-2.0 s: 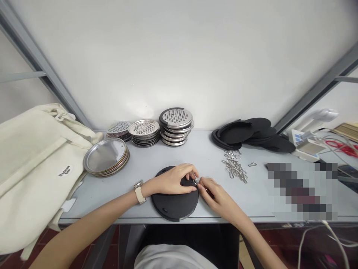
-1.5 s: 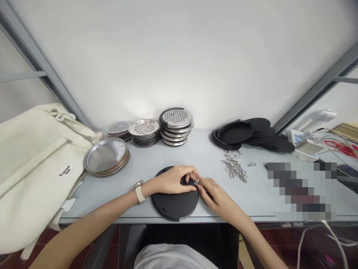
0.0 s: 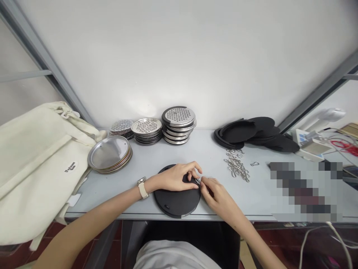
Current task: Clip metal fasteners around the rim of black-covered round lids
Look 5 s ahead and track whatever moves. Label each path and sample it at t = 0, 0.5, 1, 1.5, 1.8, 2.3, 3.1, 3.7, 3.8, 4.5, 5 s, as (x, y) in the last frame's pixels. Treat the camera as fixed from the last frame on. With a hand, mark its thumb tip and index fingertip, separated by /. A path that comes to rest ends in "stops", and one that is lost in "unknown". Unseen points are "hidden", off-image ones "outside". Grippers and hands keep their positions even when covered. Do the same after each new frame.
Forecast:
right hand: (201, 184)/(202, 193) (201, 184)/(205, 194) (201, 185)/(206, 195) (202, 183)/(209, 195) (200, 183)/(203, 193) (201, 185)/(206, 195) (201, 185)/(207, 196) (201, 185)/(207, 195) (201, 185)/(205, 195) (201, 184)/(205, 195) (201, 183)/(202, 192)

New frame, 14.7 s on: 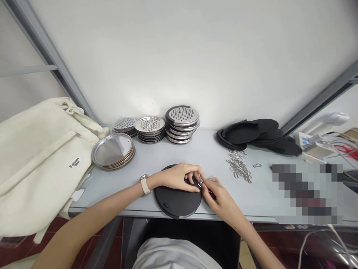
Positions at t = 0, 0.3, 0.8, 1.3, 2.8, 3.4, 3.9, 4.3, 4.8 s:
right hand: (202, 186)/(204, 196) (202, 186)/(204, 197) (202, 186)/(206, 195) (202, 185)/(205, 195) (203, 186)/(205, 193) (201, 184)/(199, 190) (202, 186)/(208, 196) stops

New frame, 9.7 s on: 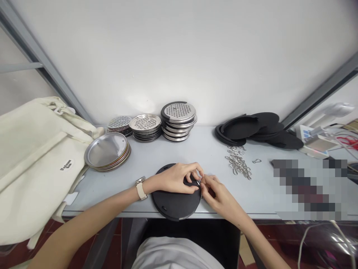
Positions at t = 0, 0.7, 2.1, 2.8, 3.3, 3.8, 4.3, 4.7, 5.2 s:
left hand: (196, 189)/(205, 178) (197, 192)/(204, 177) (196, 191)/(205, 178) (195, 191)/(204, 180) (197, 190)/(195, 184) stops
right hand: (201, 185)/(205, 193) (201, 184)/(203, 193) (202, 186)/(208, 195) (201, 186)/(207, 197) (201, 186)/(208, 196) stops

